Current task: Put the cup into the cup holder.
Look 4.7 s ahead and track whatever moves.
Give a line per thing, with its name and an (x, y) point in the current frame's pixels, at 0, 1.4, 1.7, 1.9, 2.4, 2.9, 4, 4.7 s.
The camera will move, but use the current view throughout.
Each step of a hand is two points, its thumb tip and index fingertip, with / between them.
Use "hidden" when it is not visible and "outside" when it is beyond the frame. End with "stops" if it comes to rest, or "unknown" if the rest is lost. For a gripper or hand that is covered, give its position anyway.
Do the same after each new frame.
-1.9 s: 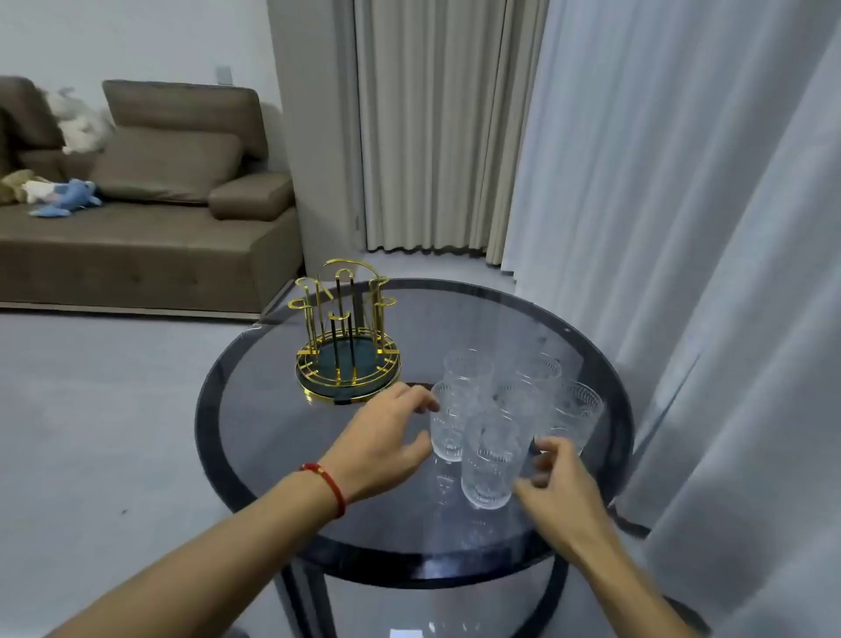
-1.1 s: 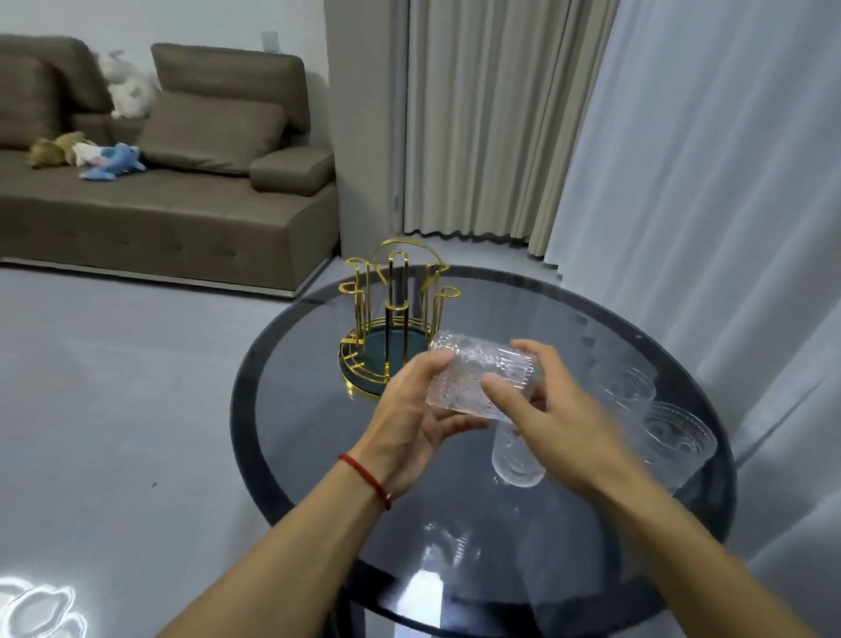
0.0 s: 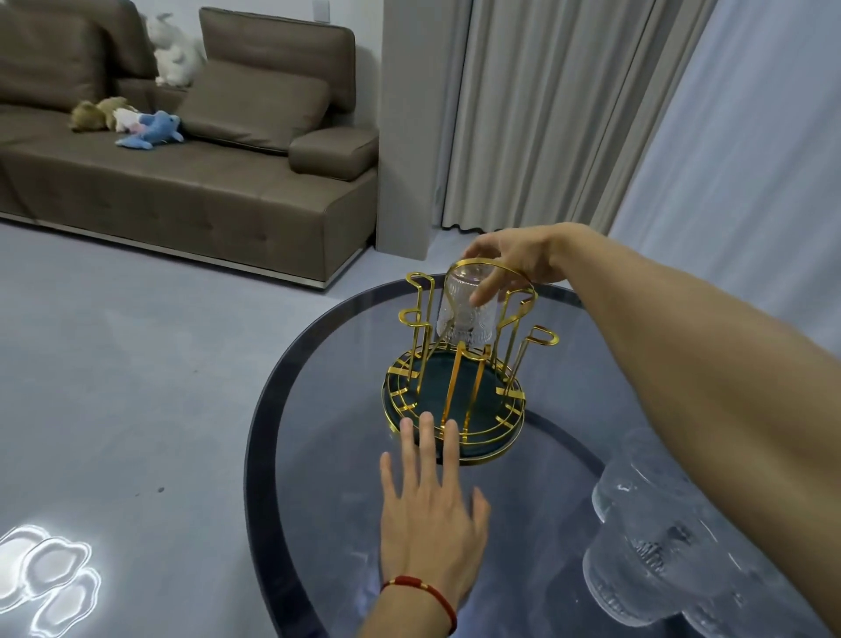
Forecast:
clear ribbed glass cup: (640, 566) (644, 567) (596, 555) (585, 513) (639, 220) (423, 247) (421, 310) (421, 310)
left hand: (476, 487)/(447, 423) (657, 577)/(623, 495) (672, 593)/(624, 505) (595, 503)/(569, 461) (497, 495)/(476, 424) (493, 489)/(475, 424) (510, 508)/(496, 432) outside/(761, 594)
right hand: (475, 304)/(460, 269) (638, 583)/(678, 520) (583, 633)/(602, 501) (623, 533)/(619, 451) (651, 200)/(704, 163) (408, 230)/(430, 186) (665, 462)/(641, 432) (812, 617)/outside

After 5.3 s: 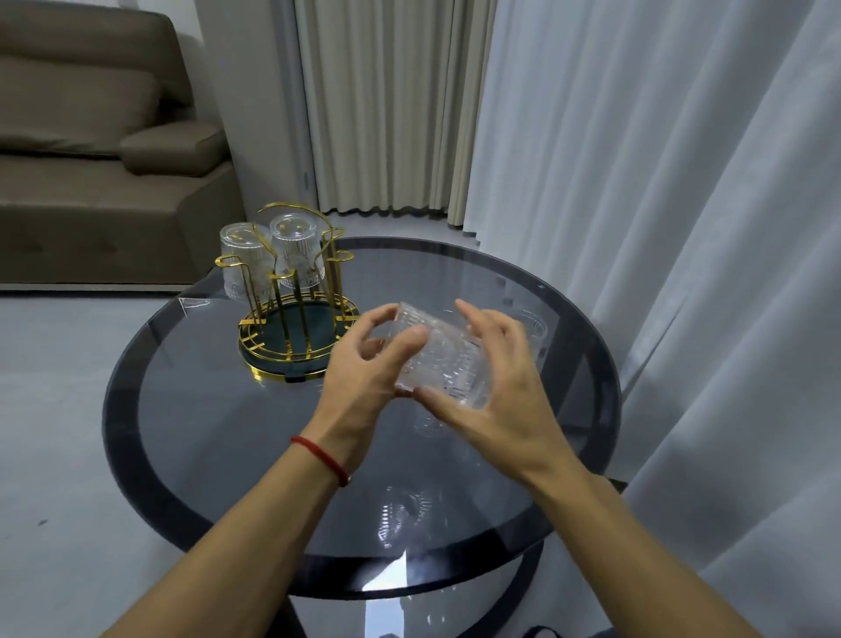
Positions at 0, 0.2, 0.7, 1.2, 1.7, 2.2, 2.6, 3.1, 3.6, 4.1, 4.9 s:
clear ribbed glass cup: (440, 355) (387, 339) (376, 202) (339, 230) (336, 257) stops
clear ribbed glass cup: (495, 390) (495, 390) (495, 390) (495, 390) (495, 390) (495, 390) (495, 390) (494, 392) (393, 373) (294, 229) (239, 290)
left hand: (428, 331)/(407, 309) (367, 313)/(383, 311) (354, 388)/(334, 343) (353, 396)/(326, 354) (350, 393)/(328, 353) (354, 393)/(333, 342) (400, 395)/(389, 338) (426, 397)/(414, 354) (377, 355)/(381, 338) (334, 397)/(322, 345) (334, 397)/(315, 347)
right hand: (419, 390)/(456, 305) (398, 338)/(420, 295) (370, 195)/(409, 163) (337, 234)/(345, 193) (336, 262)/(332, 225) (427, 262)/(418, 253) (497, 371)/(544, 338) (466, 408)/(516, 375) (410, 367)/(413, 347) (290, 212)/(326, 179) (214, 267)/(255, 235)

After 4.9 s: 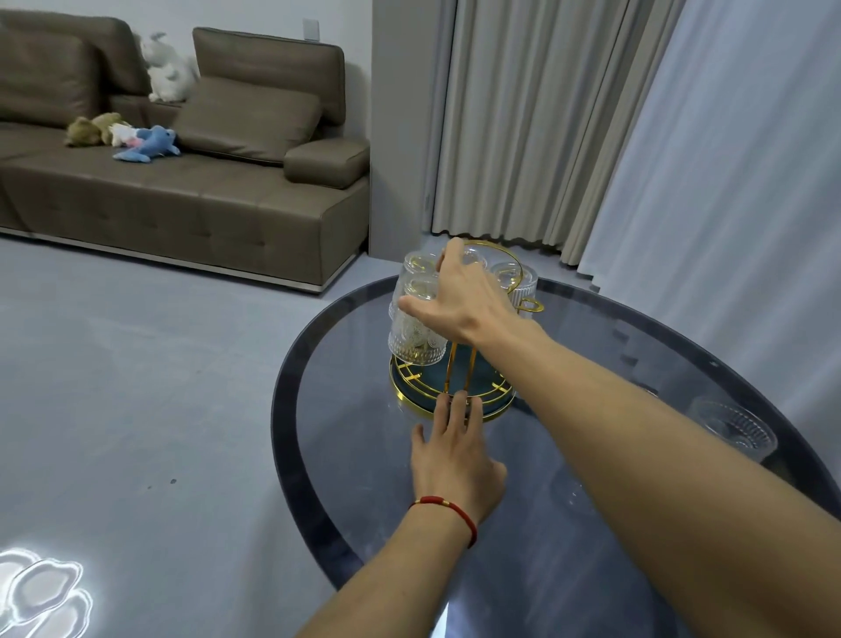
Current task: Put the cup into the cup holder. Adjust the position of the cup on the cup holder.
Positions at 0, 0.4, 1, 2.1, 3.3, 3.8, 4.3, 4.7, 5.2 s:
clear ribbed glass cup: (636, 430) (636, 430) (636, 430) (585, 430) (513, 326) (519, 337) (532, 345) stops
clear ribbed glass cup: (729, 433) (729, 433) (729, 433) (729, 433) (729, 433) (729, 433) (729, 433) (707, 442) (584, 437)
left hand: (489, 451)/(474, 391) (489, 453)/(477, 389) (553, 457)/(556, 412) (588, 414)/(551, 383) (503, 443)/(480, 393) (499, 451)/(480, 394) (585, 456)/(597, 427) (601, 467)/(604, 432) (590, 412)/(550, 383)
right hand: (405, 294)/(445, 266) (401, 299)/(453, 270) (635, 433)/(671, 409) (613, 428)/(587, 415) (500, 307)/(523, 269) (494, 332)/(542, 282) (703, 436)/(809, 415) (669, 450)/(722, 436) (604, 443)/(602, 405)

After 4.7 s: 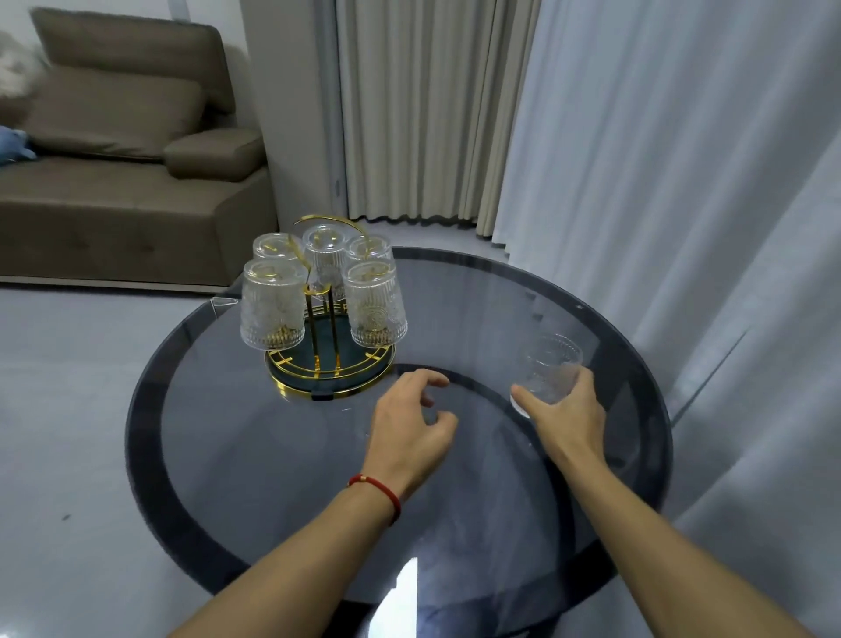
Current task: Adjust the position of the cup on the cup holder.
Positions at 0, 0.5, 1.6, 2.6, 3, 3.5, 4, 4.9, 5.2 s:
clear ribbed glass cup: (547, 374) (421, 386) (311, 288) (317, 321) stops
left hand: (445, 411)/(447, 379) (412, 361)/(389, 342) (373, 425)/(345, 367) (370, 415)/(350, 365) (367, 411)/(350, 363) stops
right hand: (514, 386)/(561, 366) (423, 386)/(443, 355) (280, 269)/(301, 224) (352, 298)/(367, 264) (362, 290)/(369, 262) (380, 274)/(376, 268) (393, 278)/(381, 259) (379, 243)/(366, 242) (375, 221)/(358, 248)

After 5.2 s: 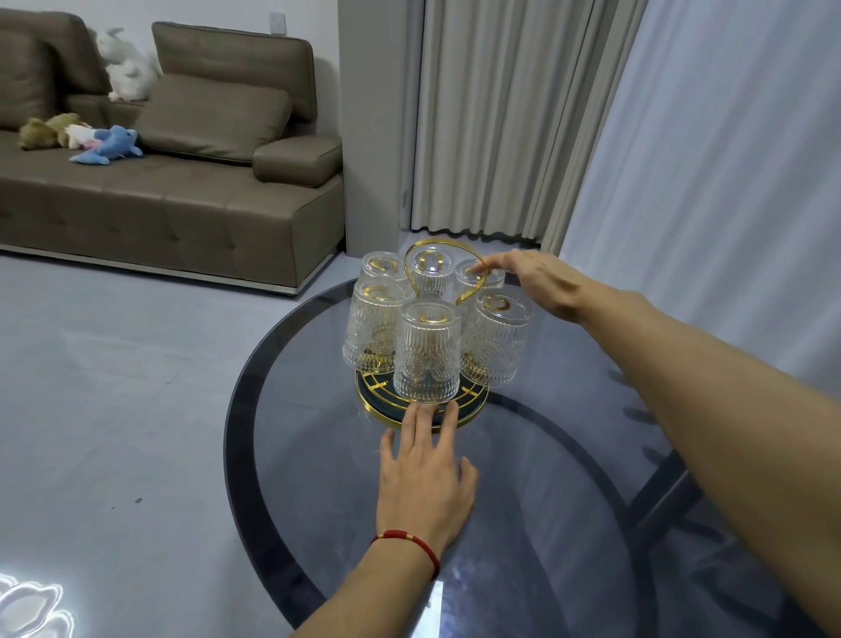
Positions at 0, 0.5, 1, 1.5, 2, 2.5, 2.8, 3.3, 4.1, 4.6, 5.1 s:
right hand: (502, 250)/(471, 275) (509, 250)/(482, 268) (508, 251)/(478, 272) (515, 254)/(483, 271) (454, 214)/(433, 257) (435, 208)/(428, 264) (437, 204)/(428, 258) (435, 209)/(427, 254) (435, 206)/(424, 245) (417, 216)/(411, 250) (397, 224)/(400, 269)

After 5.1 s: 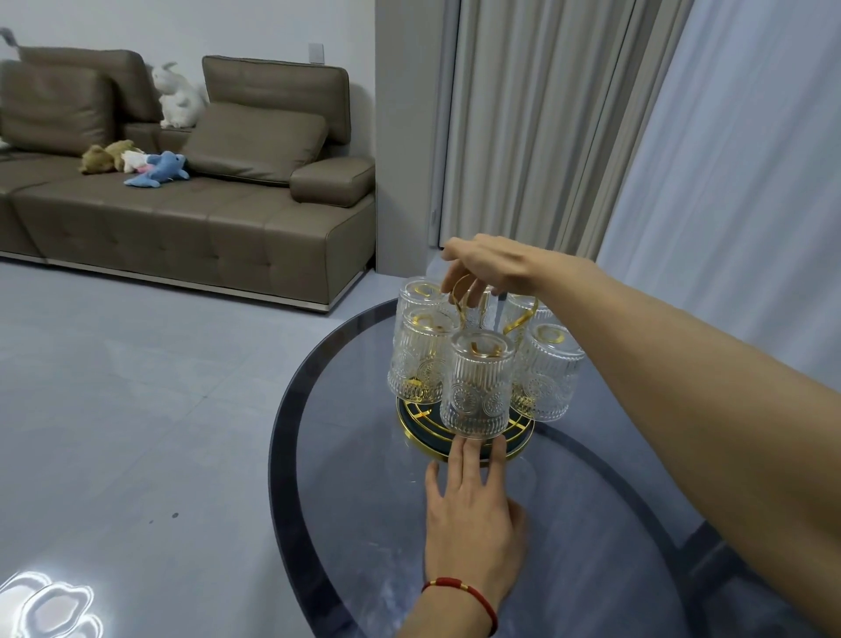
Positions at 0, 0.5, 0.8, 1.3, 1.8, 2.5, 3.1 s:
clear ribbed glass cup: (476, 305) (476, 304) (476, 305) (476, 305) (476, 298) (477, 286) (477, 286)
right hand: (447, 251)/(447, 296) (447, 256)/(443, 293) (446, 261)/(440, 294) (449, 260)/(443, 287) (427, 318)/(450, 305) (399, 330)/(450, 340) (421, 356)/(448, 308)

